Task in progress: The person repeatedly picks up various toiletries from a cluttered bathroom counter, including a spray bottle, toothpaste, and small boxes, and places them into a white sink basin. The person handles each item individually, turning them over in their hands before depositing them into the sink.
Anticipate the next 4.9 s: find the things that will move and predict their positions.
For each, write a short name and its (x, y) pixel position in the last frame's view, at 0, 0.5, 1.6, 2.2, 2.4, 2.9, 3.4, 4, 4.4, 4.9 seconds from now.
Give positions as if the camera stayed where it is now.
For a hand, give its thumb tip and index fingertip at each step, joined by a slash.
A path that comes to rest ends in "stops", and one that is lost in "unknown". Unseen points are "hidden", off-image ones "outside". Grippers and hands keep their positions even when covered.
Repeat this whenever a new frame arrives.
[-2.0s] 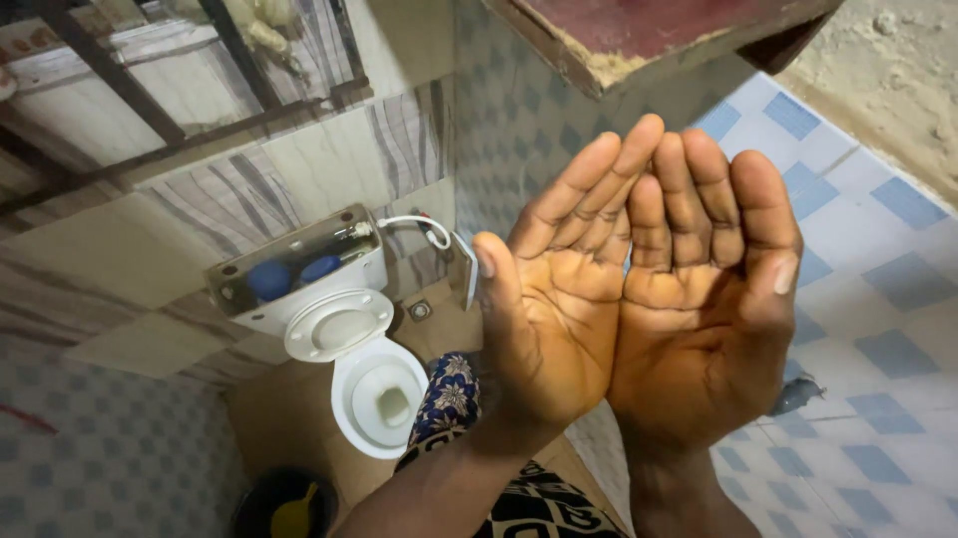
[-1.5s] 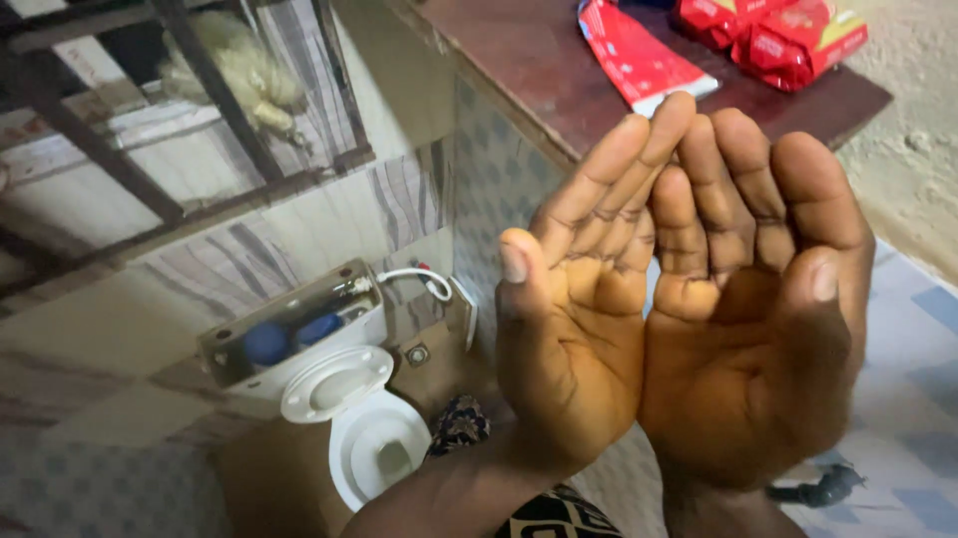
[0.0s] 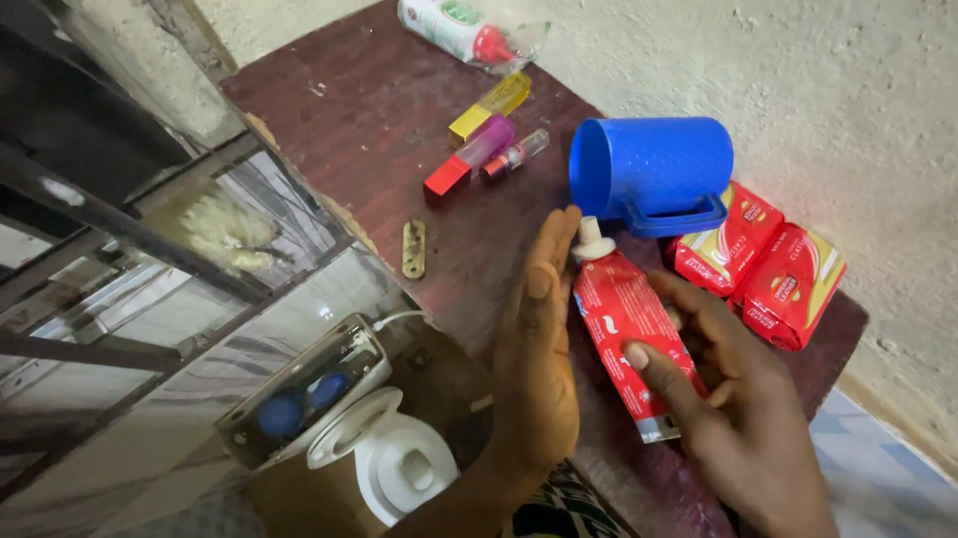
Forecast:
red toothpaste tube with white cap: (630, 335) (629, 325) (634, 419) (591, 537) outside outside outside outside outside outside
left hand: (526, 278)/(559, 216) (489, 296)/(546, 203) (463, 435)/(549, 257) outside/(499, 412) outside/(490, 447) outside/(484, 463) outside/(501, 507) outside outside outside
right hand: (630, 353)/(649, 279) (643, 361)/(640, 278) (662, 424)/(653, 302) (617, 533)/(614, 408) outside/(589, 442) outside/(586, 445) outside/(603, 473) outside/(584, 527) outside outside

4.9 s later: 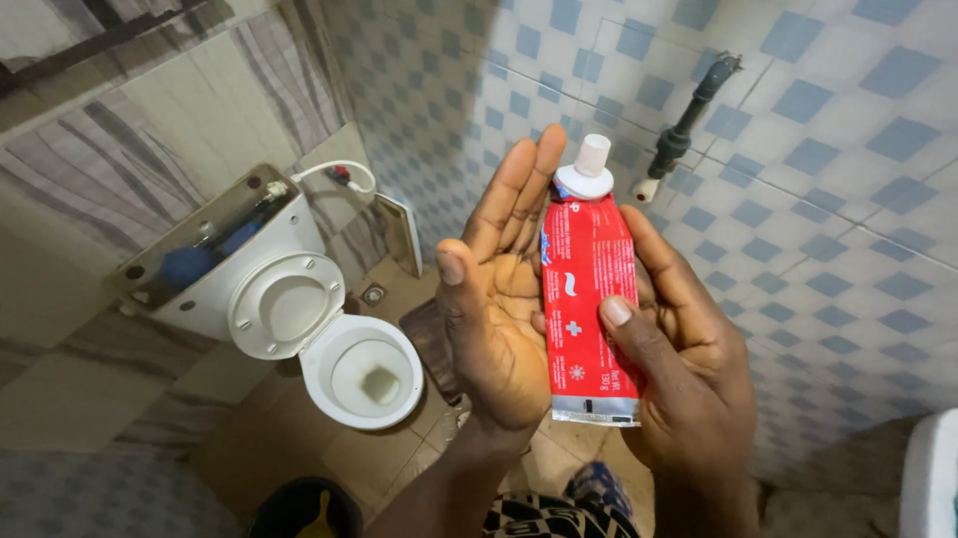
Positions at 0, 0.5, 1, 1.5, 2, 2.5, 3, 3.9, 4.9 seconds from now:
red toothpaste tube with white cap: (591, 293) (672, 326) (849, 386) outside outside outside outside outside outside
left hand: (440, 254)/(529, 158) (596, 259)/(668, 171) (894, 301)/(952, 223) outside outside outside outside outside outside
right hand: (616, 302)/(624, 216) (735, 336)/(740, 248) outside outside outside outside outside outside outside

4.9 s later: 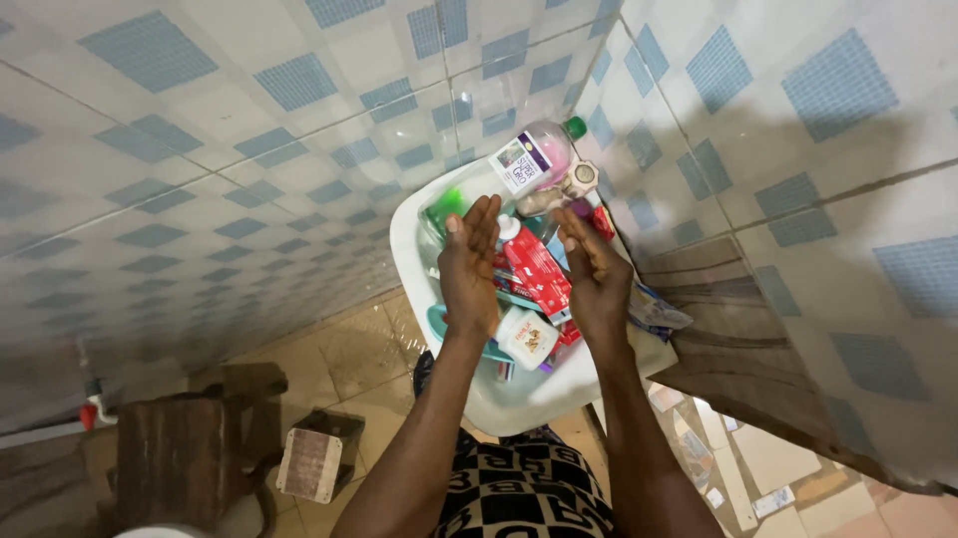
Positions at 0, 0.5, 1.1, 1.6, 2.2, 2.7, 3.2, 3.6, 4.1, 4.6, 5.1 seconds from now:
left hand: (449, 224)/(482, 200) (374, 272)/(428, 212) outside/(86, 372) outside outside outside outside unknown
right hand: (569, 242)/(569, 209) (556, 240)/(538, 210) (300, 370)/(227, 327) outside outside outside outside outside outside unknown

